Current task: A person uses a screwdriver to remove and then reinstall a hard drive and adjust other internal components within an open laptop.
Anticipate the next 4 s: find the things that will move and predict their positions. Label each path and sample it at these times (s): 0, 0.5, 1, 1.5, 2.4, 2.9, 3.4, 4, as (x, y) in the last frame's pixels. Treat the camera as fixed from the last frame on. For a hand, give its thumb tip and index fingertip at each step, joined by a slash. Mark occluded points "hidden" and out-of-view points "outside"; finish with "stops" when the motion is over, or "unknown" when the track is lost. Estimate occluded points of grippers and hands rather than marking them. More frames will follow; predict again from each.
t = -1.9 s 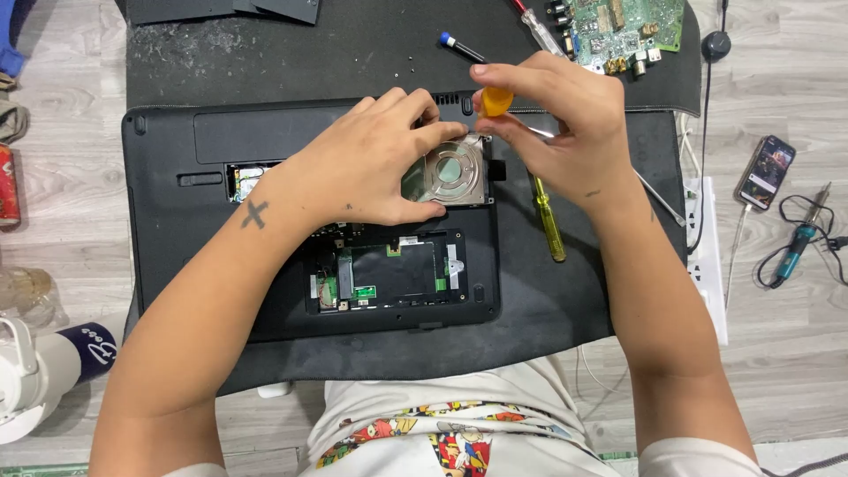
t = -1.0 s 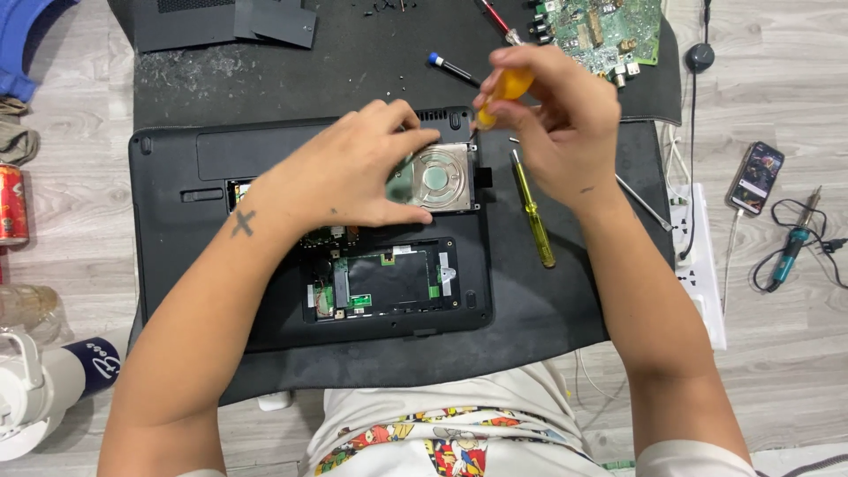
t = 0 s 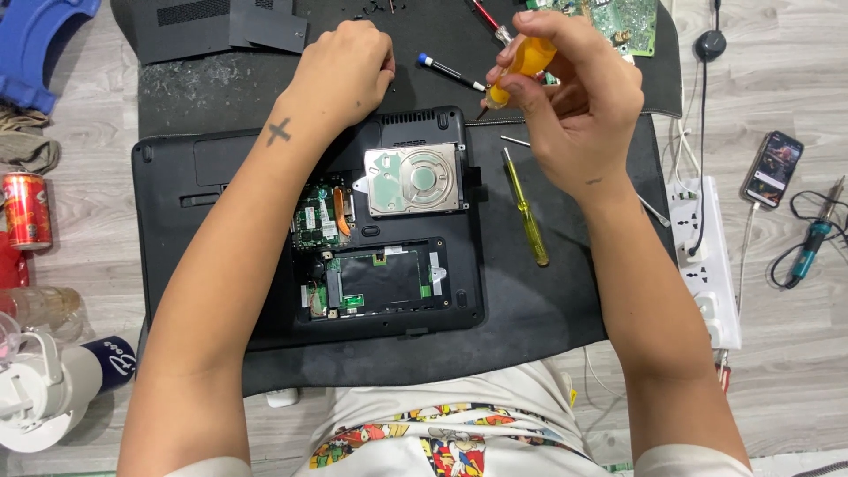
orange-handled screwdriver: (518, 72) (492, 83) (455, 114) (441, 129) (369, 185) (367, 189) (345, 195) (340, 194)
left hand: (382, 70)/(378, 75) (361, 176)/(347, 178) (356, 212)/(353, 218) (352, 214)/(359, 212) (363, 212)/(364, 204) (364, 209)/(359, 202) (356, 223)/(367, 181) (366, 216)/(382, 155)
right hand: (509, 67)/(523, 27) (484, 81)/(491, 48) (449, 116)/(451, 83) (432, 128)/(428, 99) (360, 197)/(355, 168) (356, 204)/(350, 171) (338, 199)/(316, 186) (337, 201)/(309, 177)

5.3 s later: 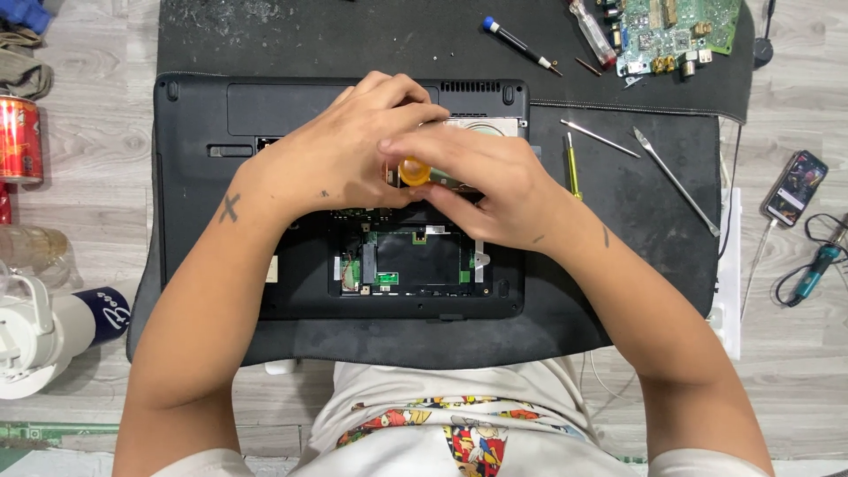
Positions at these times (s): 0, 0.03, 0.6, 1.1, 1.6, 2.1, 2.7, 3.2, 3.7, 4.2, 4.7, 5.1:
orange-handled screwdriver: (413, 172) (413, 172) (429, 174) (420, 175) (418, 172) (414, 177) (421, 180) (424, 168) (699, 3) (749, 2) (704, 20) (652, 32)
left hand: (420, 199)/(449, 124) (423, 200)/(448, 125) (429, 201)/(439, 138) (416, 197)/(451, 131) (416, 201)/(446, 127) (424, 200)/(445, 125) (426, 200)/(435, 143) (426, 196)/(446, 127) (425, 199)/(441, 104) (428, 42)/(429, 49) (430, 28)/(423, 31) (452, 154)/(460, 162)
right hand: (423, 180)/(391, 154) (419, 180)/(392, 155) (406, 184)/(396, 156) (430, 167)/(398, 155) (430, 169)/(394, 156) (428, 176)/(390, 164) (405, 183)/(393, 172) (415, 175)/(399, 153) (682, 7)/outside outside outside (655, 10)/outside

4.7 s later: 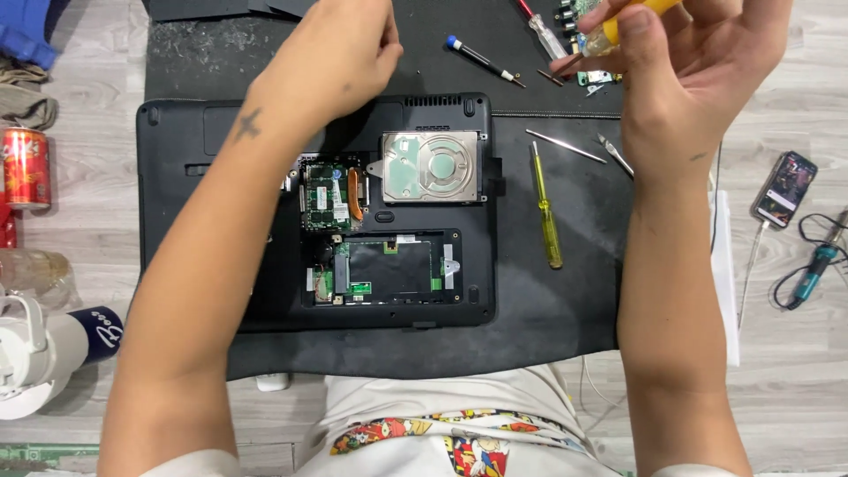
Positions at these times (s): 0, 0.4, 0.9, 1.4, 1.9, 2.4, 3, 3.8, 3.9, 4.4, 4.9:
orange-handled screwdriver: (616, 29) (569, 42) (554, 50) (534, 57) (454, 128) (459, 124) (455, 131) (422, 160) stops
left hand: (387, 49)/(381, 52) (400, 164)/(408, 172) (416, 196)/(414, 198) (418, 198)/(425, 198) (412, 208)/(420, 199) (416, 206)/(412, 200) (405, 206)/(421, 195) (406, 204)/(406, 201) stops
right hand: (632, 3)/outside (570, 22)/outside (552, 36)/(586, 7) (518, 51)/(550, 20) (437, 148)/(445, 88) (442, 143)/(450, 82) (436, 152)/(443, 88) (405, 181)/(402, 131) (404, 182)/(401, 134) (401, 187)/(404, 141) (404, 189)/(413, 132)

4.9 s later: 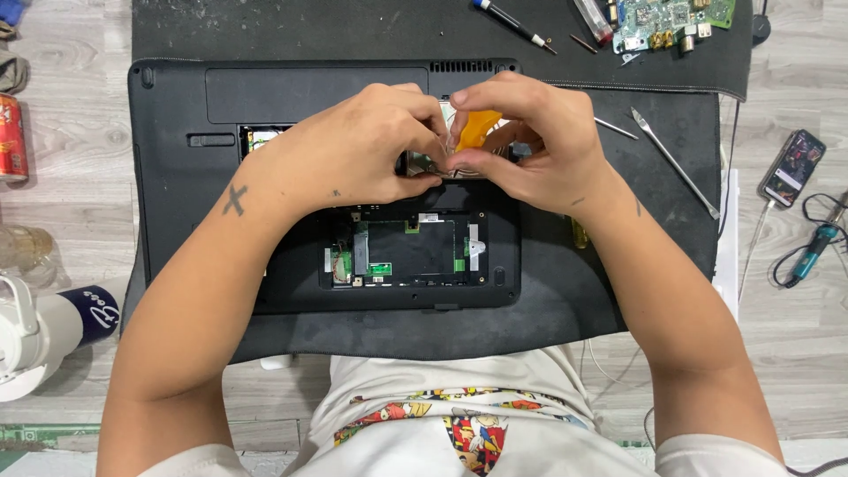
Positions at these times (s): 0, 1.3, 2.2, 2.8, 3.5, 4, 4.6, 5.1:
orange-handled screwdriver: (474, 133) (466, 137) (465, 141) (470, 136) (470, 136) (490, 120) stops
left hand: (438, 179)/(446, 174) (439, 178)/(437, 173) (443, 179)/(436, 175) (439, 180)/(438, 171) (438, 181)/(440, 171) (448, 179)/(443, 173) (455, 174)/(454, 162) (441, 173)/(453, 172)
right hand: (446, 163)/(463, 98) (441, 162)/(454, 107) (440, 161)/(449, 117) (442, 158)/(454, 106) (441, 159)/(456, 113) (457, 144)/(481, 88) (464, 142)/(490, 84) (464, 144)/(490, 87)

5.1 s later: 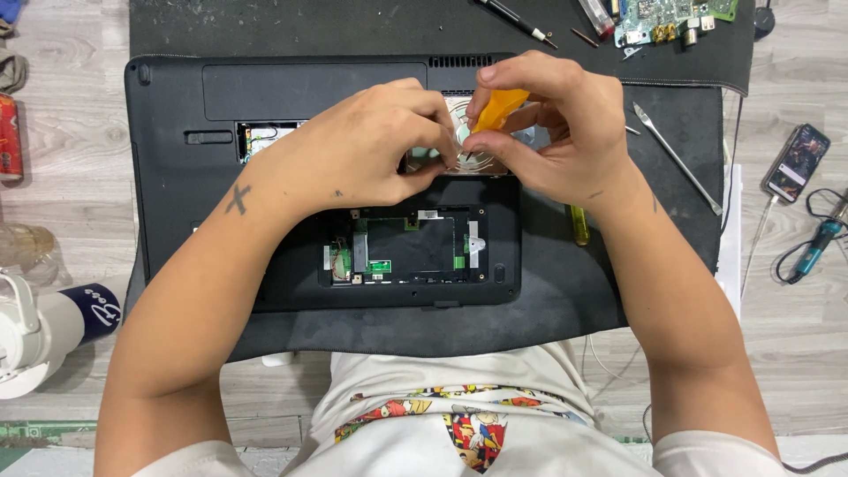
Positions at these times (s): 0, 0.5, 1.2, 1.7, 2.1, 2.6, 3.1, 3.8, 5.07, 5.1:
orange-handled screwdriver: (493, 113) (474, 130) (461, 137) (461, 136) (463, 134) (461, 135) (462, 138) (462, 137) (458, 146) (458, 146)
right hand: (463, 140)/(488, 81) (445, 162)/(469, 96) (437, 169)/(452, 105) (438, 167)/(453, 105) (439, 163)/(454, 101) (437, 167)/(454, 103) (437, 163)/(452, 111) (436, 166)/(453, 107) (446, 164)/(442, 119) (446, 165)/(441, 119)

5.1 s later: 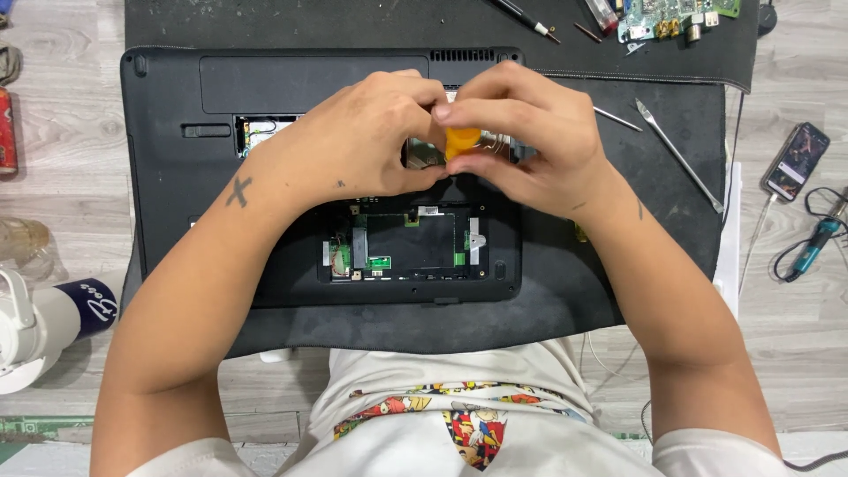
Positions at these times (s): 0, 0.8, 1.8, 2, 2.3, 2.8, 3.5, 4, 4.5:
orange-handled screwdriver: (461, 140) (462, 145) (462, 141) (466, 149) (464, 144) (464, 143) (463, 147) (465, 147) (478, 128)
right hand: (449, 160)/(444, 113) (443, 173)/(437, 120) (468, 141)/(440, 110) (441, 171)/(439, 127) (448, 163)/(440, 124) (457, 151)/(442, 119) (448, 154)/(441, 136) (448, 160)/(440, 144) (459, 154)/(462, 109)

